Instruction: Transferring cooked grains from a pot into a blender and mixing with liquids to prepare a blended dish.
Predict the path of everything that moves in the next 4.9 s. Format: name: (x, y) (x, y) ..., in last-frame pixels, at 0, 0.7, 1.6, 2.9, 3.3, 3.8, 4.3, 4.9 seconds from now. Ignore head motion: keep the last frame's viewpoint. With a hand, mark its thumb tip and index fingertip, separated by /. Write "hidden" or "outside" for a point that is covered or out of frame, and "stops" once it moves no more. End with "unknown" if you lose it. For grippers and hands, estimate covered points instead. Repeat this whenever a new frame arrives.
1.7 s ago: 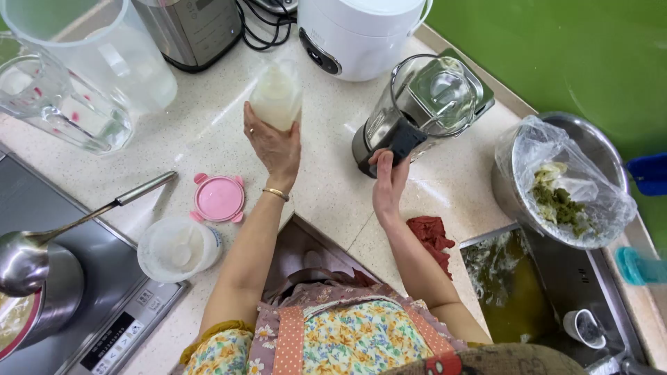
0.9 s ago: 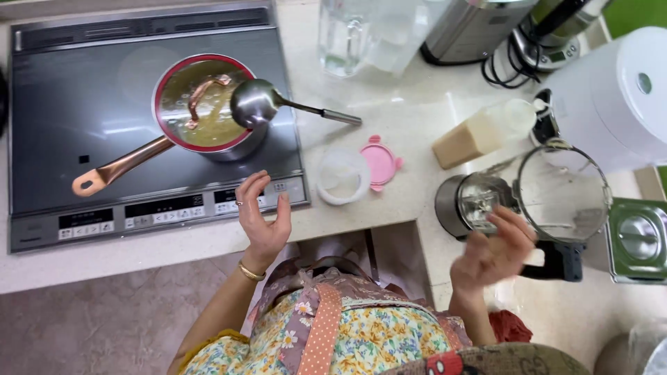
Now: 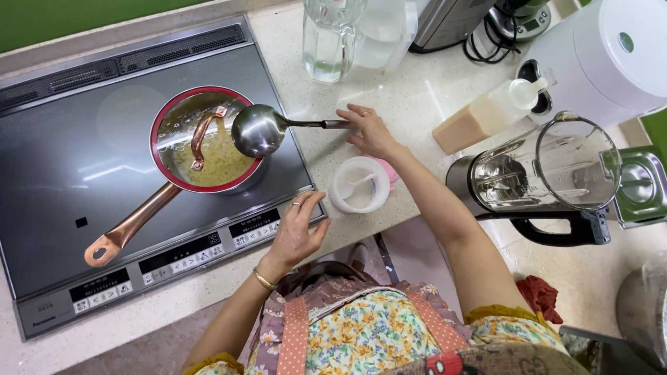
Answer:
steel ladle: (292, 125) (474, 109) (626, 233) (663, 250) (655, 245) (618, 218) (627, 205) (627, 205)
clear plastic container: (361, 185) (358, 190) (363, 202) (644, 118) (645, 114) (640, 115) (434, 196) (397, 196)
pink plastic lid: (388, 172) (388, 172) (388, 172) (388, 172) (388, 172) (388, 172) (400, 160) (408, 159)
left hand: (325, 221)/(321, 195) (357, 182)/(358, 161) (358, 176)/(360, 172) (604, 142)/(602, 151) (610, 136)/(610, 144) (626, 78)/(640, 73) (419, 164)/(422, 162) (382, 165)/(366, 159)
right hand: (349, 139)/(339, 111) (482, 217)/(481, 204) (664, 272)/(659, 269) outside outside outside/(666, 226) (428, 175)/(434, 161) (430, 183)/(439, 180)

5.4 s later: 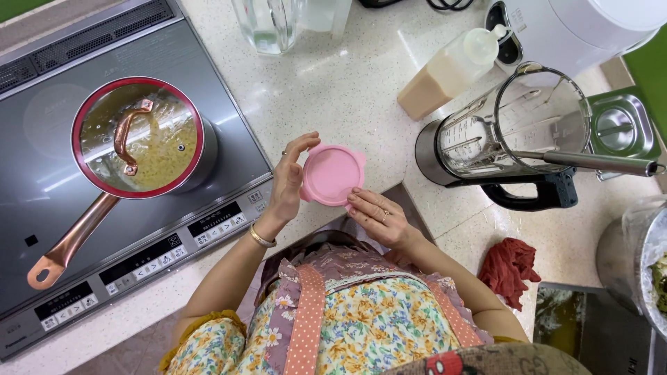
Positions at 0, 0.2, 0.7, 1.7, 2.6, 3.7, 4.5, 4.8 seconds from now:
clear plastic container: (331, 184) (333, 185) (342, 206) outside outside outside hidden hidden
pink plastic lid: (332, 175) (334, 176) (338, 191) outside outside outside hidden hidden
left hand: (293, 167)/(318, 142) (298, 173)/(323, 145) (318, 201)/(327, 143) outside outside outside outside outside
right hand: (354, 207)/(351, 206) (347, 226)/(354, 213) (342, 230)/(374, 190) outside outside outside outside outside

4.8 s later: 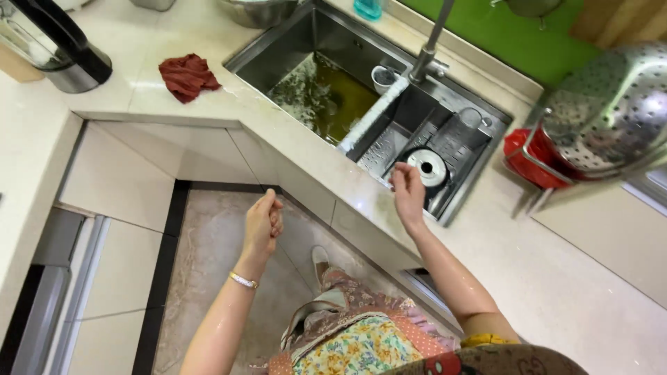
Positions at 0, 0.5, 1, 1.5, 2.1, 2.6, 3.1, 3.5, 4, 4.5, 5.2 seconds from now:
squeeze bottle of condensed milk: (16, 63) (16, 63) (16, 63) (16, 63) (16, 63) (18, 76) (37, 112) outside outside outside outside
red cloth: (189, 77) (189, 77) (189, 77) (206, 79) (146, 68) stops
steel faucet lever: (438, 69) (433, 46) (453, 26) (414, 15) hidden hidden hidden hidden hidden hidden hidden
left hand: (266, 192)/(274, 208) (345, 40)/(343, 56) (377, 50)/(371, 67) (219, 95)/(196, 71) (3, 148)/outside outside (3, 98)/outside (5, 93)/outside outside outside outside
right hand: (397, 172)/(396, 167) (411, 71)/(438, 42) (427, 64)/(462, 44) (318, 65)/(320, 44) outside outside outside outside outside outside outside

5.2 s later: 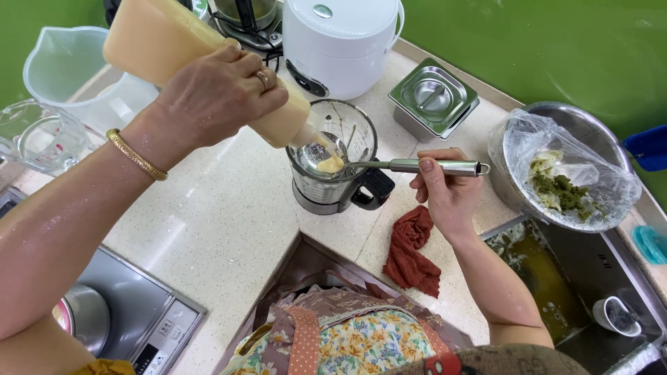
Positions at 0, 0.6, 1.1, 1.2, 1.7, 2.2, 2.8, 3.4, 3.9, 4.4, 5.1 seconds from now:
squeeze bottle of condensed milk: (208, 71) (192, 78) (210, 76) (215, 74) (221, 72) (207, 88) (209, 107) (259, 150) (194, 165) (176, 186) (176, 186)
steel ladle: (394, 165) (384, 165) (383, 166) (382, 166) (382, 167) (380, 166) (376, 162) (374, 117) stops
red-rimmed glass pot lid: (15, 338) (15, 338) (15, 338) (15, 338) (15, 338) (15, 338) (15, 338) (15, 338) (15, 338) (39, 311) (88, 258)
left hand: (256, 100)/(271, 91) (235, 101)/(249, 86) (251, 103)/(276, 72) (250, 105)/(280, 73) (270, 103)/(274, 93) (248, 106)/(247, 98) (241, 136)/(230, 94) (274, 174)/(239, 131) (218, 179)/(178, 165) (28, 327)/outside (34, 322)/(57, 315)
right hand: (427, 160)/(420, 157) (414, 161)/(411, 156) (412, 163)/(410, 159) (410, 164)/(407, 160) (412, 164)/(408, 160) (411, 166)/(407, 160) (405, 159)/(404, 155) (345, 137)/(325, 87) (249, 212)/(226, 172) (257, 243)/(237, 223) (263, 253)/(248, 242)

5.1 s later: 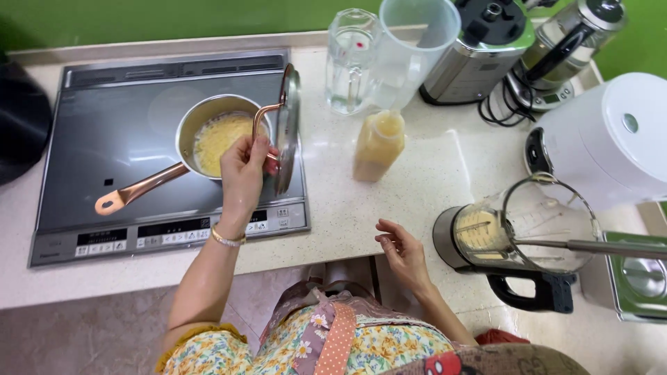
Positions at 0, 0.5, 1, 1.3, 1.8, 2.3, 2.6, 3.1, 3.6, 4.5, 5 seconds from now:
steel ladle: (573, 246) (573, 246) (573, 246) (573, 246) (573, 246) (573, 246) (573, 246) (573, 246) (573, 246) (603, 261) (591, 265)
red-rimmed glass pot lid: (287, 129) (464, 241) outside outside outside hidden hidden hidden hidden hidden hidden
steel saucepan with copper handle: (223, 138) (223, 138) (223, 138) (223, 138) (223, 138) (223, 138) (238, 139) (250, 133) (363, 137) (581, 148) (577, 155)
left hand: (265, 141)/(271, 149) (452, 240)/(452, 255) outside outside outside (334, 258)/(332, 238) (202, 179)/(180, 159) (238, 186)/(228, 192) (333, 246)/(335, 238) (510, 228)/(490, 220) (500, 228)/(479, 221)
right hand: (383, 239)/(381, 222) (454, 307)/(455, 283) outside outside outside outside/(486, 367) (350, 281)/(353, 266) (347, 247)/(350, 238) (641, 275)/outside (622, 266)/(638, 260) (603, 271)/(615, 269)

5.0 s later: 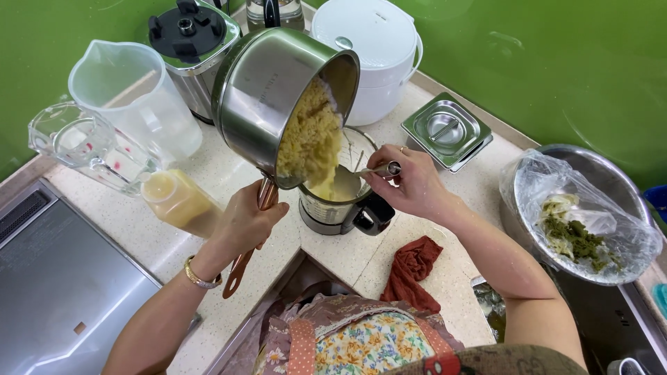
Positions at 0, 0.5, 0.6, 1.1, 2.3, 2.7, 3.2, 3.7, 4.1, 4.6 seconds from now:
steel ladle: (368, 172) (371, 195) (373, 209) (382, 181) (360, 208) (393, 216) (363, 205) (391, 184) (422, 214) (369, 190)
steel saucepan with copper handle: (287, 104) (284, 103) (284, 102) (283, 104) (294, 106) (299, 105) (303, 107) (315, 110) (310, 102) (305, 102)
right hand: (365, 178)/(373, 168) (376, 218)/(371, 204) (380, 240)/(375, 222) (398, 237)/(398, 219) (386, 245)/(375, 237) (419, 259)/(413, 250) (384, 239)/(372, 232) (400, 213)/(399, 201) (452, 246)/(447, 235) (380, 213)/(371, 200)

